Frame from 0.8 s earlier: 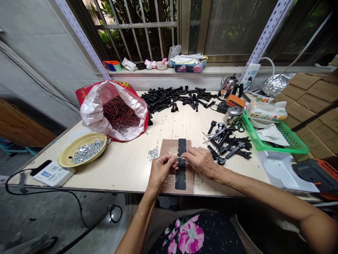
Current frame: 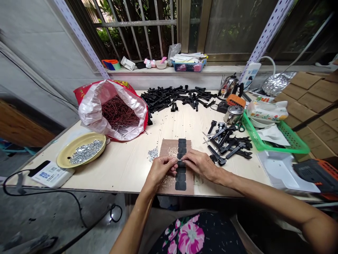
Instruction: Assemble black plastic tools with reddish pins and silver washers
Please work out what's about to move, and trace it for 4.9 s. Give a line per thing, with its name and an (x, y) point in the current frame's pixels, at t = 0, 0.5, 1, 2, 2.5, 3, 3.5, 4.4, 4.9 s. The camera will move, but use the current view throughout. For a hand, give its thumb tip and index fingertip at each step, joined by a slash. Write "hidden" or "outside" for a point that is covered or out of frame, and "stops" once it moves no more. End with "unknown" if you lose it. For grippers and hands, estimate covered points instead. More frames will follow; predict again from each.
black plastic tool with metal pin: (183, 160) (191, 145) (207, 149) (243, 158) (238, 161) hidden hidden hidden hidden
bunch of assembled black tools: (230, 141) (230, 141) (230, 141) (230, 141) (227, 140) (216, 144) (215, 141) (232, 120) (290, 193)
left hand: (178, 159)/(178, 165) (172, 159)/(172, 149) (172, 161)/(171, 151) unknown
right hand: (185, 161)/(183, 161) (190, 147)/(190, 149) (187, 158)/(188, 163) (232, 142)/(232, 143) (244, 144)/(242, 142) (229, 126)/(230, 130) (232, 127)/(231, 127) (277, 124)/(270, 118) outside

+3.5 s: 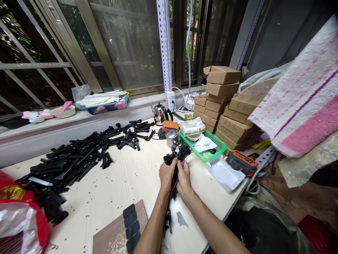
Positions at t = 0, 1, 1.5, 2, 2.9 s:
bunch of assembled black tools: (175, 173) (176, 155) (242, 192) hidden hidden
black plastic tool with metal pin: (175, 206) (175, 206) (175, 206) (175, 206) (166, 219)
right hand: (179, 161)/(180, 158) (203, 164)/(197, 155) (317, 253)/(278, 224) (304, 236)/(282, 226) (161, 213)/(161, 192)

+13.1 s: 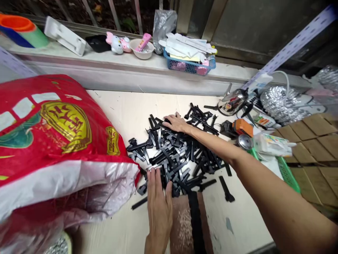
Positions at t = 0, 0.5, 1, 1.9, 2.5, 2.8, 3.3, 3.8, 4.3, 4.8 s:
large pile of black plastic parts: (178, 150) (188, 155) stops
handful of black plastic parts: hidden hidden hidden outside outside outside (186, 232) (181, 221) (163, 247) outside
left hand: (169, 185)/(159, 169) (177, 220)/(178, 206) (186, 186)/(189, 182) outside/(194, 247) outside outside (205, 238)/(194, 214) (200, 236)/(191, 218) (177, 241)/(177, 230) outside/(158, 252)

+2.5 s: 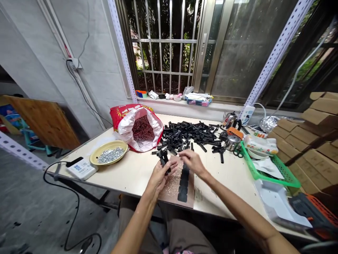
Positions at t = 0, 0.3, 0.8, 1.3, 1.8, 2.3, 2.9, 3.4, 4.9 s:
handful of black plastic parts: (165, 162) (167, 159) (174, 147) (174, 146) (163, 150) (151, 152) (134, 159) (128, 161) (131, 158)
left hand: (173, 162)/(170, 160) (174, 158)/(174, 160) (182, 149)/(181, 147) (180, 149)/(179, 148) (169, 149)/(171, 150) (162, 153)/(160, 150) (146, 158)/(144, 159) (141, 159)/(137, 159) (142, 158)/(140, 159)
right hand: (185, 156)/(178, 154) (197, 150)/(192, 150) (186, 146)/(184, 145) (183, 142)/(183, 145) (188, 142)/(190, 144) (159, 148)/(159, 153) (167, 142)/(165, 141) (143, 141)/(143, 141) (140, 143)/(141, 141)

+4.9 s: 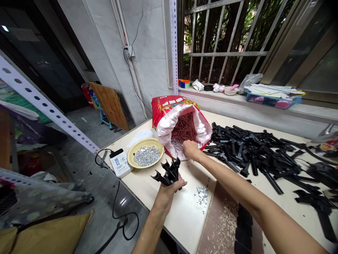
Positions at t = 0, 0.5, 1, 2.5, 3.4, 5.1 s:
handful of black plastic parts: (170, 174) (183, 175) (181, 174) (178, 167) (176, 166) (174, 168)
thin metal pin: hidden (191, 148) (183, 155) hidden hidden hidden
left hand: (183, 180)/(180, 178) (191, 183)/(187, 170) (187, 180)/(184, 169) (179, 175)/(178, 169) (179, 175)/(177, 170) (185, 182)/(186, 175)
right hand: (179, 146)/(180, 143) (192, 149)/(191, 144) (184, 155)/(180, 151) (196, 154)/(194, 157) (185, 151)/(184, 153) (181, 147)/(182, 145)

